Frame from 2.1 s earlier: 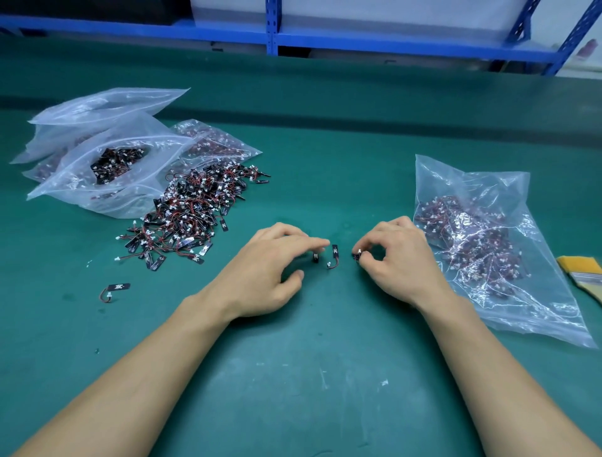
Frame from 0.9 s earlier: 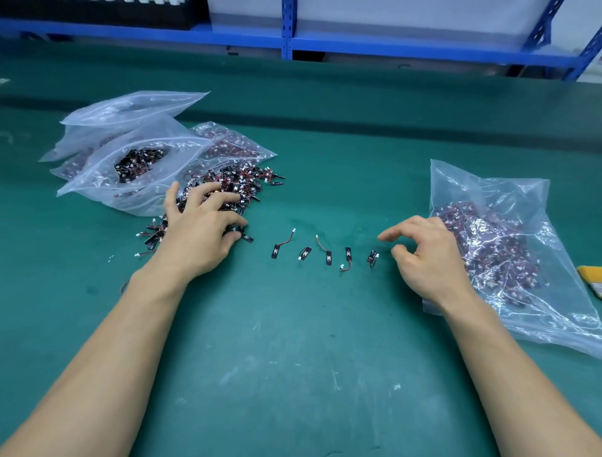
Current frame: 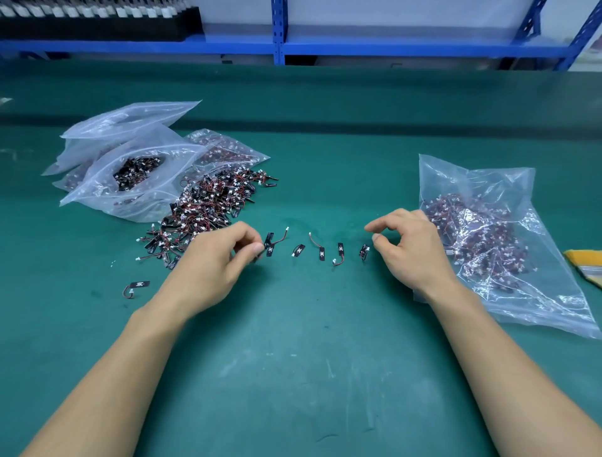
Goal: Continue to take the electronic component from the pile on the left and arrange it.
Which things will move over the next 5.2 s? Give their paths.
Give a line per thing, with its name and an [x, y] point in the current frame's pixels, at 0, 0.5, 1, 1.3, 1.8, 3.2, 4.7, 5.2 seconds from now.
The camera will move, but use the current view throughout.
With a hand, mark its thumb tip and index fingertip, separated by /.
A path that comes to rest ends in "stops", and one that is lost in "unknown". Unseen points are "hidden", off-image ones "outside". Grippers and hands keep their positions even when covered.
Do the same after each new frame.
small black wired component: [268, 239] [268, 263] [263, 253] [271, 256] [252, 246] hidden [267, 276] [267, 276]
small black wired component: hidden [268, 283] [275, 272] [287, 274] [306, 271] stops
small black wired component: hidden [267, 293] [276, 286] [275, 295] hidden [330, 278] stops
left hand: [257, 246]/[257, 252] [267, 275]/[266, 276] [264, 265]/[262, 265] [273, 268]/[272, 268] [257, 260]/[254, 264] [289, 264]/[294, 266] [228, 216]/[233, 214] [228, 198]/[226, 186]
right hand: [376, 234]/[366, 230] [374, 235]/[365, 231] [367, 232]/[359, 228] [279, 289]/[282, 264] [308, 279]/[307, 274] [327, 271]/[333, 273] [328, 269]/[329, 274] [333, 261]/[332, 265]

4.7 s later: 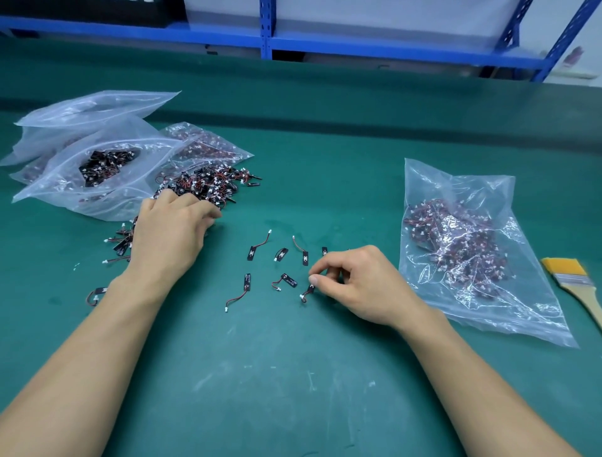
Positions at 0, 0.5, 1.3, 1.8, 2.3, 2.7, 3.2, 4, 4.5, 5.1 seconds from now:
small black wired component: [251, 253] [251, 253] [251, 253] [251, 253] [251, 253] [280, 239] [250, 252] [250, 252] [250, 252] hidden
small black wired component: hidden [209, 193] [333, 273] [331, 278] [321, 285] stops
small black wired component: hidden hidden [336, 313] [359, 318] [359, 318] [359, 318] [359, 318] [368, 303] [358, 286] hidden
left hand: [207, 217]/[213, 214] [206, 198]/[205, 185] [336, 271]/[327, 254] [326, 274]/[328, 260] [284, 221]/[283, 207] [268, 236]/[266, 235] [215, 198]/[212, 194] [246, 245]/[242, 241] [247, 289]/[245, 283] [305, 278]/[288, 274]
right hand: [311, 276]/[312, 281] [317, 267]/[316, 271] [354, 228]/[352, 238] [359, 243]/[351, 256] [360, 234]/[357, 248] [355, 234]/[356, 251] [355, 235]/[358, 253] [358, 312]/[369, 305] [342, 269]/[351, 273] [322, 285]/[317, 281]

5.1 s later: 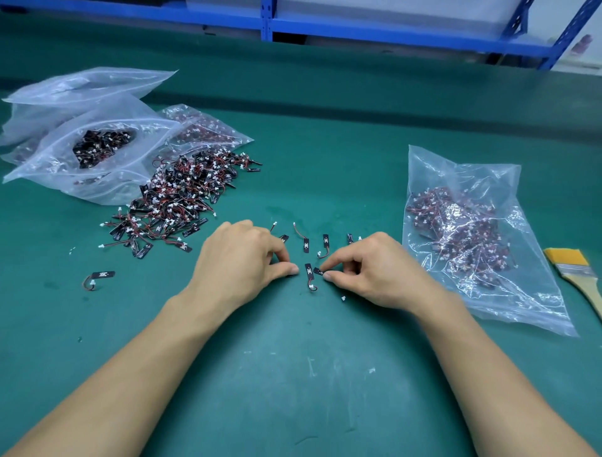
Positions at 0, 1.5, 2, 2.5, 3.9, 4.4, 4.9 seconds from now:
small black wired component: [291, 267] hidden [280, 287] stops
small black wired component: [309, 271] [310, 284] [293, 288] [293, 288] [301, 275] stops
small black wired component: [320, 271] [318, 277] [318, 277] [318, 277] hidden hidden [331, 278]
left hand: [305, 265]/[289, 261] [320, 287]/[315, 280] [284, 243]/[286, 241] [254, 232]/[253, 230] [287, 291]/[283, 275] [265, 245]/[268, 242] [245, 219]/[247, 214]
right hand: [323, 272]/[317, 269] [351, 233]/[349, 230] [343, 241]/[343, 237] [340, 245]/[339, 241] [296, 294]/[304, 291] [321, 270]/[316, 269] [331, 282]/[326, 277]

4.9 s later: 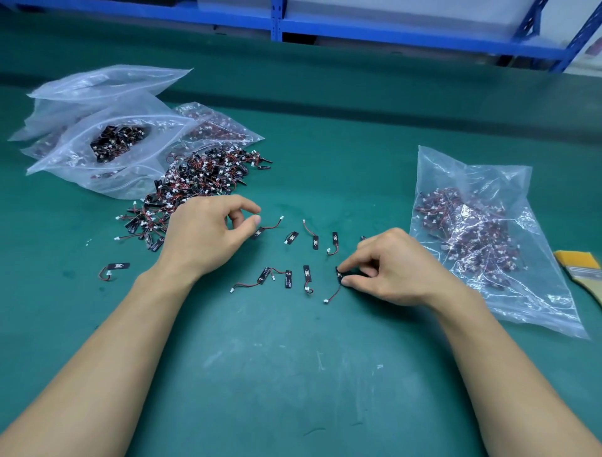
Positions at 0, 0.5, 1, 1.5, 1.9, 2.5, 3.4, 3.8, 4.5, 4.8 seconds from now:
small black wired component: [292, 237] [292, 237] [292, 237] [292, 237] [292, 237] [292, 237] [292, 237] [292, 237] [292, 237] [325, 243]
small black wired component: [315, 242] [315, 242] [315, 242] [315, 242] [315, 242] [315, 242] [315, 242] [315, 242] [315, 242] [329, 243]
small black wired component: [363, 239] [363, 239] [365, 243] [364, 242] [365, 242] [365, 242] [364, 242] [364, 242] [363, 244] [339, 247]
left hand: [257, 214]/[259, 210] [264, 236]/[272, 228] [260, 221]/[267, 218] [261, 221]/[269, 219] [261, 221]/[269, 219] [260, 220]/[269, 219] [260, 222]/[270, 221] [261, 221]/[270, 221] [265, 245]/[280, 226] [313, 241]/[328, 231]
right hand: [341, 279]/[335, 273] [377, 224]/[374, 229] [367, 238]/[363, 237] [369, 236]/[364, 237] [370, 236]/[364, 236] [369, 236]/[364, 237] [369, 237]/[364, 238] [368, 236]/[363, 238] [361, 243]/[361, 238] [338, 243]/[333, 239]

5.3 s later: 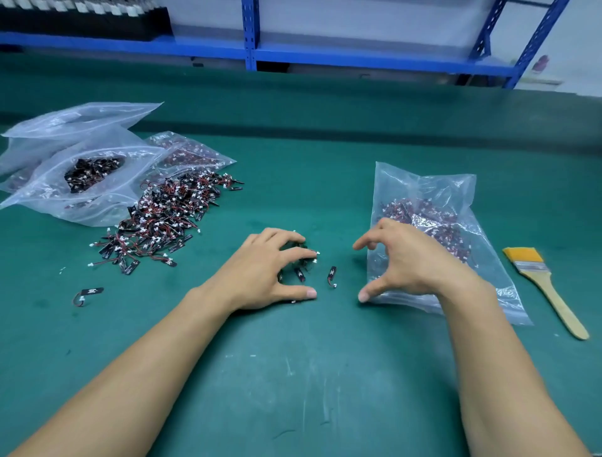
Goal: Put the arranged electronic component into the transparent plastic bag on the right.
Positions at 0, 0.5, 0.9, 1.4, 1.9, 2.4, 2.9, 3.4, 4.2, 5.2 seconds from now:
clear zip bag of components: [433, 239] [430, 238] [421, 235] [417, 240] [410, 242] [407, 245] [405, 244] [404, 244] [408, 244] [409, 245]
small black wired component: [300, 274] hidden hidden hidden hidden [290, 269] [290, 269] [290, 269] [319, 274] [301, 281]
left hand: [316, 293]/[317, 251] [294, 258]/[289, 255] [284, 244]/[281, 243] [315, 256]/[311, 255] [354, 269]/[352, 268] [354, 246]/[359, 240] [332, 268]/[372, 276] [275, 271]/[251, 257] [310, 264]/[317, 262] [300, 284]/[309, 279]
right hand: [354, 301]/[350, 249] [368, 268]/[349, 264] [374, 291]/[366, 266] [347, 231]/[349, 224] [354, 218]/[348, 212] [356, 207]/[341, 203] [349, 208]/[337, 204] [348, 214]/[337, 212] [358, 213]/[347, 210] [359, 214]/[350, 210]

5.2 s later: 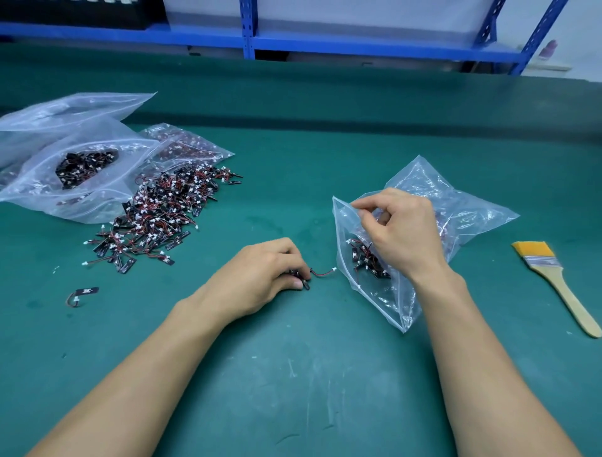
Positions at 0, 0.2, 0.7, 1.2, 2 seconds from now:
clear zip bag of components: [416, 240] [417, 241] [416, 240] [416, 241] [431, 236]
left hand: [302, 281]/[311, 276] [298, 275]/[300, 275] [360, 251]/[367, 255] [372, 263]/[385, 261] [268, 238]/[273, 227]
right hand: [364, 208]/[354, 204] [363, 208]/[354, 203] [363, 203]/[361, 198] [366, 202]/[360, 198] [385, 271]/[380, 256]

